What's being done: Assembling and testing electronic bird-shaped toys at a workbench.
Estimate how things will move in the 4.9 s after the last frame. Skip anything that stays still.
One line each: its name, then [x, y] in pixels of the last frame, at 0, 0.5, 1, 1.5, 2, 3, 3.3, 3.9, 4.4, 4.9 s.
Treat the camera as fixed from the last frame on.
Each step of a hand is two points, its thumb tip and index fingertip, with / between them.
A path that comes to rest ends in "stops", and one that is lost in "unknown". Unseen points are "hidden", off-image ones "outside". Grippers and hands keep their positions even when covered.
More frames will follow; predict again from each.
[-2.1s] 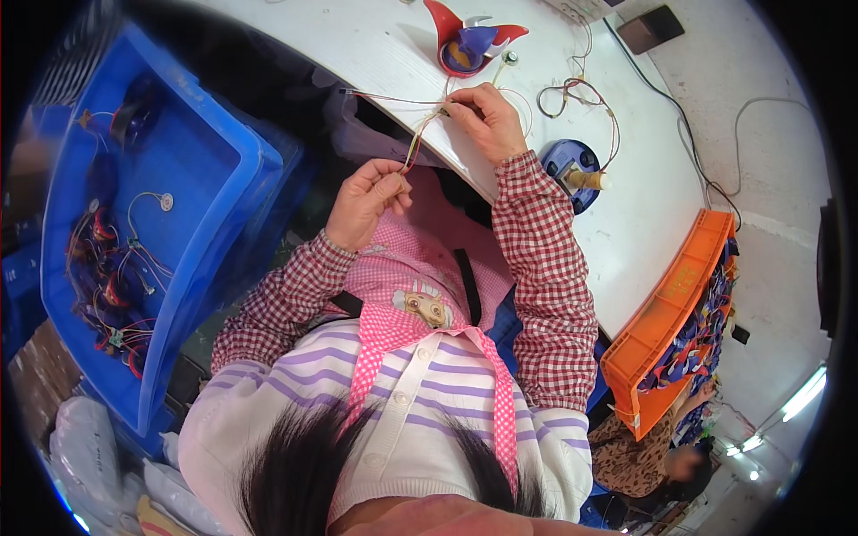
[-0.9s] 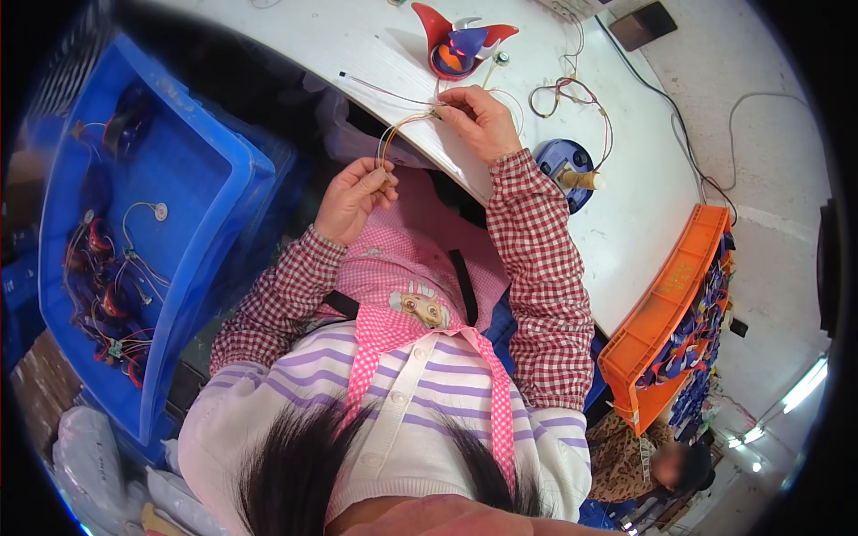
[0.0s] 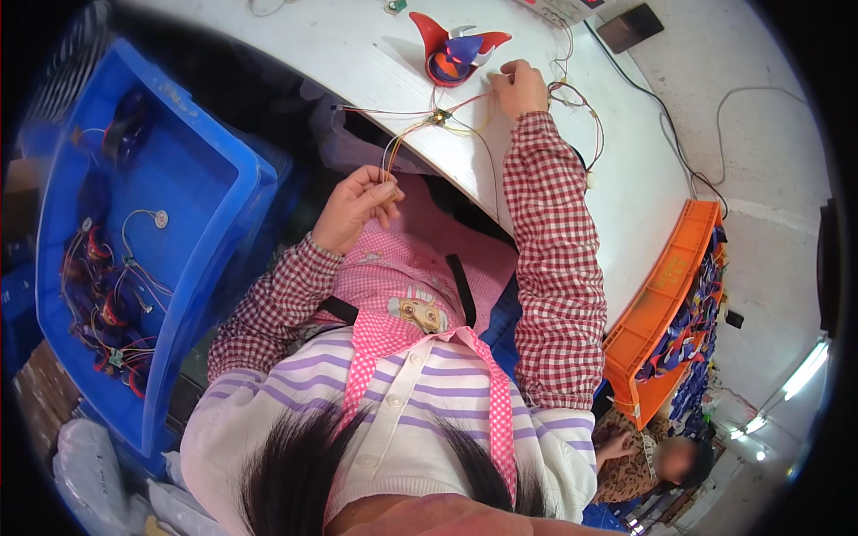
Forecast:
purple toy head with red wings: [453, 55] [453, 55] [453, 55] [453, 55] [453, 55] [453, 55] [453, 55] [453, 55] [445, 47] [498, 58]
round purple battery base: [562, 177] [562, 177] [562, 177] [562, 177] [562, 177] [562, 177] [564, 181] [580, 188] [605, 188] [605, 188]
wire harness with circuit boards: [438, 118] [425, 115] [420, 111] [421, 113] [423, 112] [429, 112] [429, 112] [429, 112] [429, 112] [537, 133]
test plug with wooden handle: [590, 180] [590, 180] [590, 180] [590, 180] [590, 180] [590, 180] [579, 181] [623, 183] [611, 183] [611, 183]
left hand: [386, 186]/[392, 182] [388, 187]/[394, 183] [386, 192]/[393, 184] [377, 198]/[377, 179] [383, 196]/[394, 184] [410, 185]/[413, 165] [531, 201]/[547, 134] [543, 193]/[550, 131] [450, 70]/[414, 36] [505, 81]/[485, 50]
right hand: [495, 76]/[501, 72] [499, 103]/[504, 100] [489, 114]/[494, 110] [489, 114]/[499, 107] [409, 202]/[404, 190] [451, 214]/[464, 196] [563, 183]/[584, 172] [619, 175]/[625, 173] [465, 134]/[477, 108] [519, 137]/[524, 133]

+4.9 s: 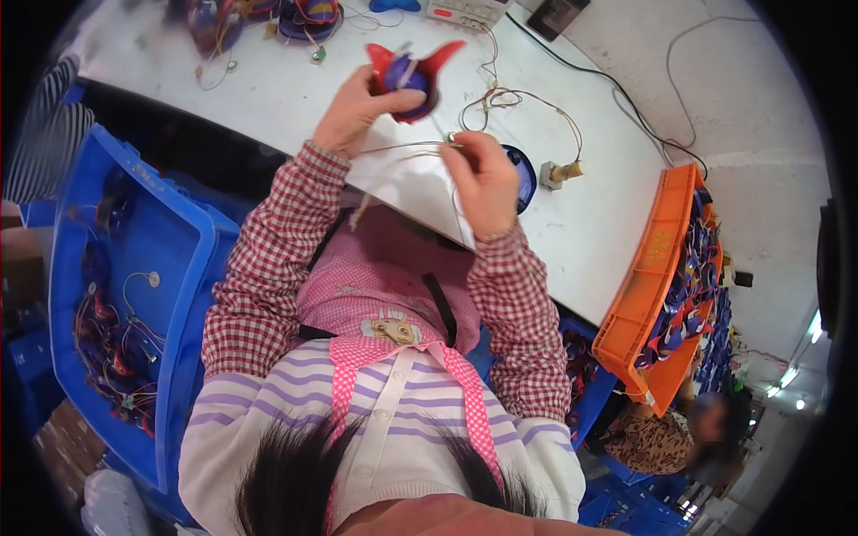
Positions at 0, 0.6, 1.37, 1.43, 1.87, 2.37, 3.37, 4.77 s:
purple toy head with red wings: [409, 83] [518, 168] [240, 42] [224, 39] [155, 33] hidden hidden hidden
round purple battery base: [520, 178] [497, 199] [128, 2] [123, 16] [164, 46] hidden hidden hidden
round purple battery base: hidden hidden hidden hidden hidden hidden [106, 202] [409, 136]
left hand: [418, 103]/[402, 78] [506, 181]/[494, 138] unknown
right hand: [445, 152]/[451, 147] [527, 185]/[546, 172] [427, 133]/[439, 117] [403, 135]/[415, 118] [401, 153]/[402, 146] [408, 148]/[409, 141] [114, 188]/[118, 177] [446, 120]/[442, 112]

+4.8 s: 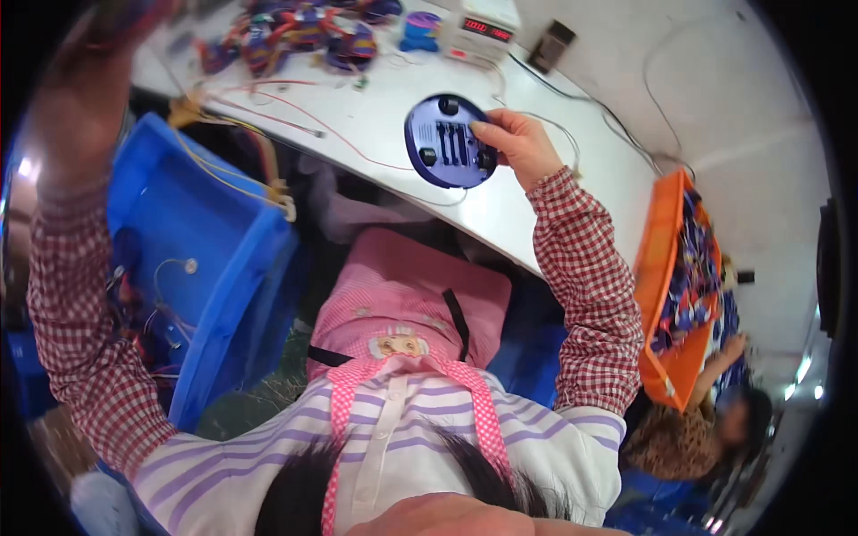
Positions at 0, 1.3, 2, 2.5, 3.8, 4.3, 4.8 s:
test plug with wooden handle: hidden [569, 180] [530, 199] [529, 196] [529, 188] stops
round purple battery base: [450, 141] [516, 196] stops
right hand: [478, 131]/[473, 128] [558, 175]/[564, 174] [522, 202]/[529, 190] [517, 194]/[524, 187] [453, 209]/[459, 206] [457, 207]/[463, 206] [405, 162]/[402, 148]

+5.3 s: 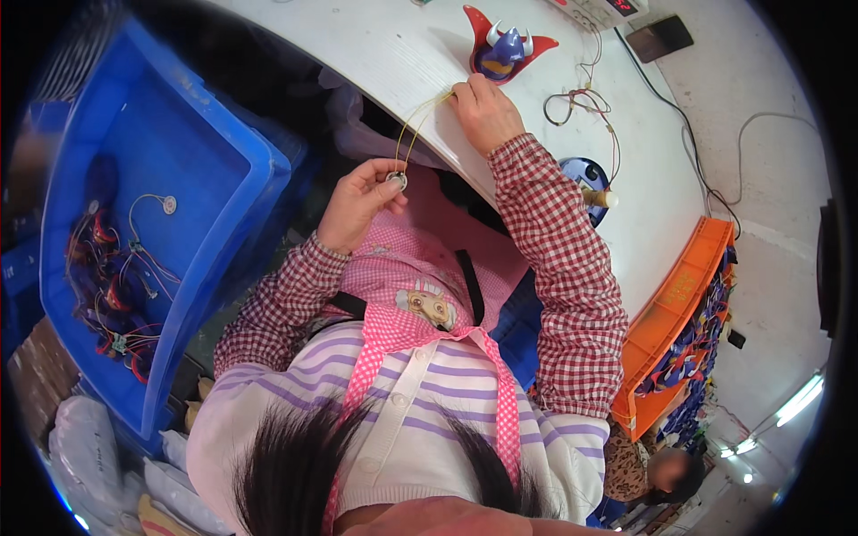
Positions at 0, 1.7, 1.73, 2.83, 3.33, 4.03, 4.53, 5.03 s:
left hand: [398, 186]/[405, 167] [479, 188]/[475, 188] [478, 186]/[474, 187] [479, 179]/[478, 187] [480, 173]/[480, 181] [476, 167]/[475, 176] [496, 178]/[479, 158] [573, 210]/[577, 158]
right hand: [453, 97]/[457, 88] [491, 188]/[497, 179] [492, 187]/[497, 178] [495, 199]/[500, 192] [493, 192]/[498, 187] [489, 186]/[495, 180] [571, 221]/[596, 206] [585, 185]/[590, 182]

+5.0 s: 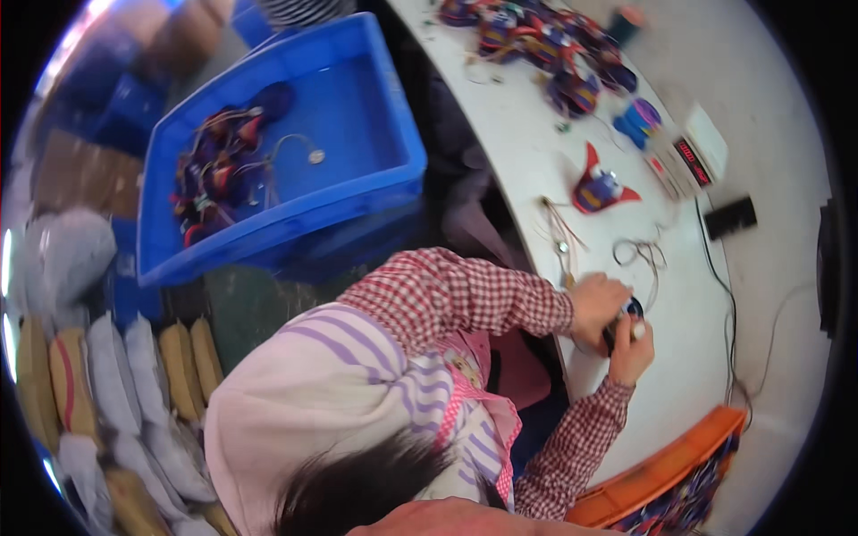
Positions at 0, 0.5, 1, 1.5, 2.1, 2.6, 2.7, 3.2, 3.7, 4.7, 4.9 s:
test plug with wooden handle: [635, 327] [662, 354] [653, 348] stops
purple toy head with red wings: [599, 189] [599, 189] [594, 183] [619, 200] [667, 256] outside outside hidden hidden hidden hidden
round purple battery base: [625, 322] [614, 315] [614, 315] [614, 315] [641, 272] outside outside hidden hidden hidden hidden
wire harness with circuit boards: [548, 206] [548, 206] [558, 201] [641, 277] [616, 306] hidden hidden hidden hidden hidden hidden
left hand: [604, 339]/[623, 292] [603, 251]/[601, 196] [595, 204]/[574, 162] [618, 221]/[619, 200] [661, 265]/[668, 245] outside outside outside [217, 136]/[216, 129] [198, 125]/[197, 121] [221, 116]/[220, 110]
right hand: [622, 318]/[627, 318] [666, 342]/[668, 348] [525, 218]/[549, 200] [634, 283]/[636, 282] [670, 283]/[676, 277] [582, 244]/[600, 235] [581, 245]/[595, 238] [596, 242]/[599, 240] [566, 206]/[576, 196] [267, 112]/[271, 99] [248, 122]/[248, 108]

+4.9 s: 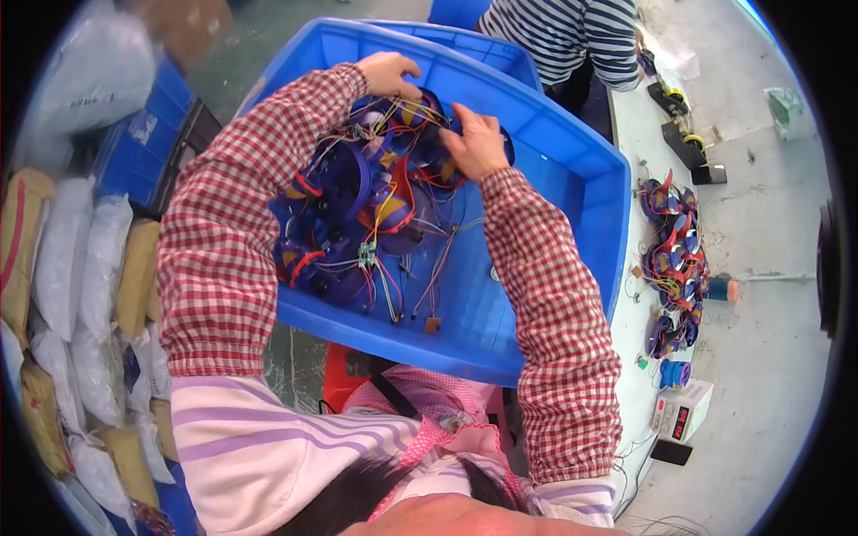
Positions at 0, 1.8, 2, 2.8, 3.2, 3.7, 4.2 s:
purple toy head with red wings: [442, 163] hidden hidden hidden [619, 409] [642, 371] [642, 371]
round purple battery base: [499, 145] [436, 142] [505, 156] [552, 388] [545, 415] [599, 429] [579, 471]
wire harness with circuit boards: [449, 127] hidden hidden hidden [656, 442] [637, 425] [615, 406]
left hand: [415, 86]/[412, 72] [522, 153]/[522, 159] [589, 197]/[572, 202] [610, 423]/[593, 418] [602, 430]/[586, 433] [643, 420]/[631, 431] [641, 381]/[642, 365]

